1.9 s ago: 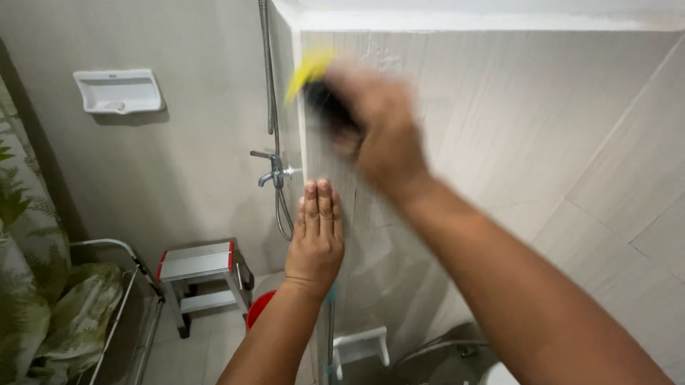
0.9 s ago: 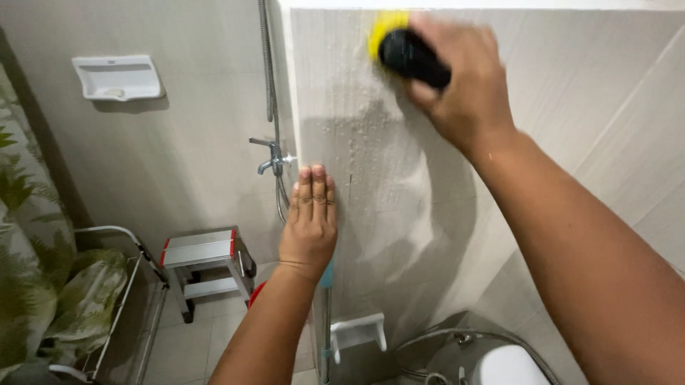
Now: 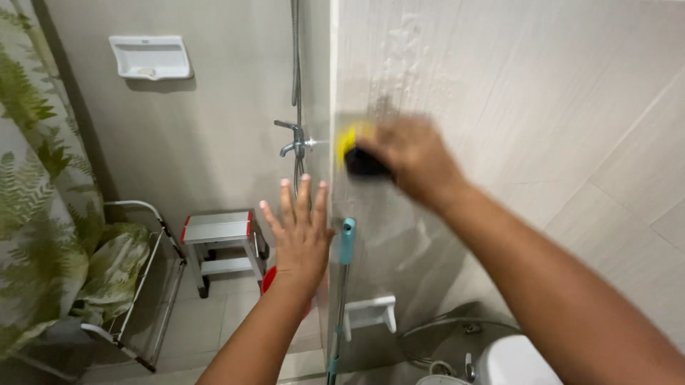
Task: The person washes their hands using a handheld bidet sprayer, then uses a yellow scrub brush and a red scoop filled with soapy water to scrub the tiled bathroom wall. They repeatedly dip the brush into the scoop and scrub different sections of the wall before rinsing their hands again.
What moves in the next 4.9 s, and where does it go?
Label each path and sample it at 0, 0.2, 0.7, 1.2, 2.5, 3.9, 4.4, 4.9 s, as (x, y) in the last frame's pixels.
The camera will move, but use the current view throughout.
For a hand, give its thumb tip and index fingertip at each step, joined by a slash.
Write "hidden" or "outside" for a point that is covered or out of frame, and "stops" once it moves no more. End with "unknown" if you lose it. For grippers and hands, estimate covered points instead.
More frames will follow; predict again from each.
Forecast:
yellow scrub brush with black handle: (364, 155) (399, 27) (401, 208) (575, 87) (569, 54) outside outside outside
left hand: (335, 230)/(317, 182) (344, 228)/(337, 181) (386, 170)/(394, 124) (397, 159)/(410, 125) (389, 162)/(404, 123) (538, 335)/(553, 302) outside outside
right hand: (361, 163)/(350, 141) (389, 68)/(397, 10) (411, 200)/(394, 188) (535, 106)/(582, 72) (551, 77)/(572, 47) outside outside outside

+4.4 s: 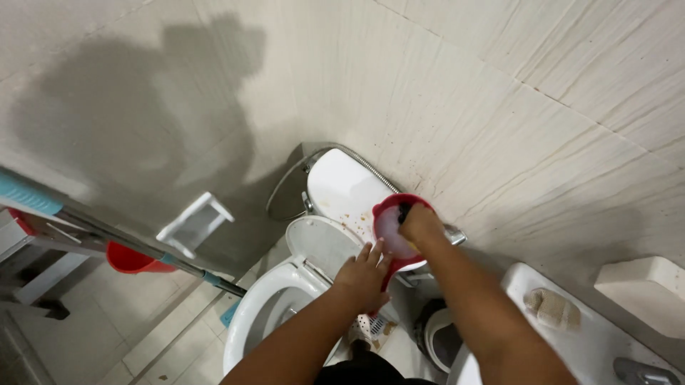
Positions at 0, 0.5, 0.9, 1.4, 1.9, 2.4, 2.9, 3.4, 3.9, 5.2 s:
yellow scrub brush with black handle: (407, 218) (390, 225) (391, 217) (390, 210) (384, 222) (390, 224) (390, 210) (348, 126) outside outside
left hand: (388, 301)/(388, 252) (382, 282)/(392, 253) (388, 275)/(391, 252) (400, 285)/(399, 248) (389, 272)/(382, 246) (393, 274)/(384, 254) (370, 245)/(372, 216) (192, 139)/(190, 98) (128, 109)/(114, 44) (122, 108)/(114, 45)
right hand: (399, 226)/(406, 217) (386, 235)/(381, 219) (387, 230)/(390, 213) (381, 221)/(390, 203) (384, 223)/(387, 214) (390, 225)/(396, 216) (384, 223)/(391, 209) (346, 143)/(352, 125) outside outside

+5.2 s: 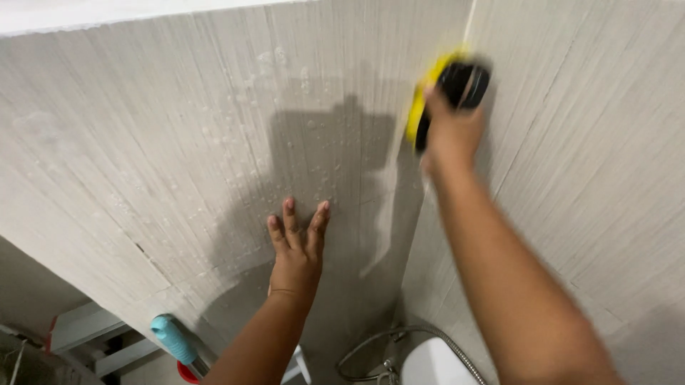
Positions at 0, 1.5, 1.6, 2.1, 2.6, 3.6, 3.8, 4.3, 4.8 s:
yellow scrub brush with black handle: (447, 98) (364, 138) (343, 201) (286, 202) (246, 314) (340, 311) (419, 337) outside outside
left hand: (302, 250)/(324, 208) (298, 265)/(314, 229) (287, 287)/(307, 251) (178, 285)/(200, 233) (172, 263)/(173, 220) (308, 380)/(300, 343) outside outside outside
right hand: (429, 90)/(455, 85) (356, 155)/(374, 119) (344, 211)/(345, 184) (293, 214)/(285, 188) (262, 310)/(236, 303) (341, 334)/(338, 301) (412, 355)/(415, 331) outside outside

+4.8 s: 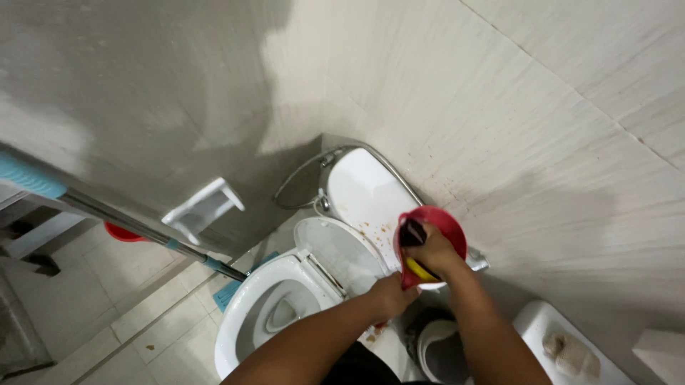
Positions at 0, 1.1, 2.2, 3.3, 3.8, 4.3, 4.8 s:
yellow scrub brush with black handle: (414, 245) (260, 214) outside (123, 316) (143, 339) (186, 345) (185, 294)
red plastic scoop: (430, 245) (242, 232) (99, 210) outside outside outside outside
left hand: (419, 291)/(403, 286) (262, 281)/(247, 282) (164, 256)/(161, 266) outside outside outside outside
right hand: (404, 253)/(412, 230) (270, 230)/(250, 205) outside (141, 319)/(119, 303) (169, 352)/(153, 322) (194, 363)/(175, 341) (205, 309)/(180, 289)

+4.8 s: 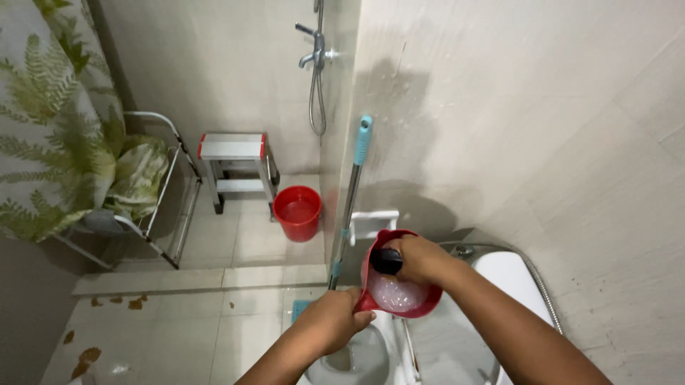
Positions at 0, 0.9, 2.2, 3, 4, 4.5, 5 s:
yellow scrub brush with black handle: (389, 262) (419, 82) (404, 55) (390, 77) (400, 171) (417, 131) (428, 144)
red plastic scoop: (401, 277) (370, 176) (379, 194) (364, 194) (377, 225) (382, 224) (388, 228)
left hand: (373, 318)/(364, 309) (334, 207)/(320, 205) (344, 215)/(335, 217) (330, 218)/(318, 223) (343, 252)/(336, 247) (350, 250)/(341, 249) (356, 253)/(349, 249)
right hand: (397, 279)/(384, 258) (416, 111)/(424, 59) (409, 65)/(402, 35) (386, 81)/(385, 54) (403, 195)/(402, 159) (408, 144)/(428, 112) (416, 155)/(442, 129)

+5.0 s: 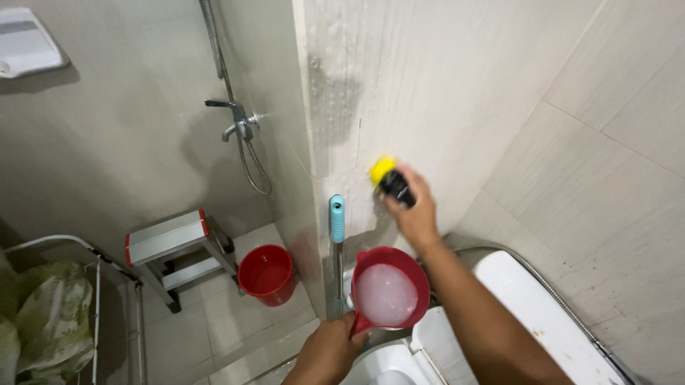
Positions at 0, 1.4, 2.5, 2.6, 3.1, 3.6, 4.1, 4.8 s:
yellow scrub brush with black handle: (393, 184) (399, 311) (412, 362) (417, 351) (426, 300) (472, 208) (482, 102) (510, 85)
red plastic scoop: (390, 289) (420, 327) (433, 368) (434, 362) (445, 312) (460, 244) (459, 212) (445, 224)
left hand: (369, 334)/(357, 328) outside/(397, 367) outside outside (438, 360)/(422, 370) (461, 277)/(450, 293) (464, 241)/(456, 255) (447, 256)/(438, 264)
right hand: (384, 198)/(402, 166) (408, 337)/(405, 303) (413, 383)/(414, 351) (415, 370)/(416, 342) (426, 328)/(429, 296) (470, 220)/(468, 200) (467, 115)/(487, 97) (491, 94)/(513, 82)

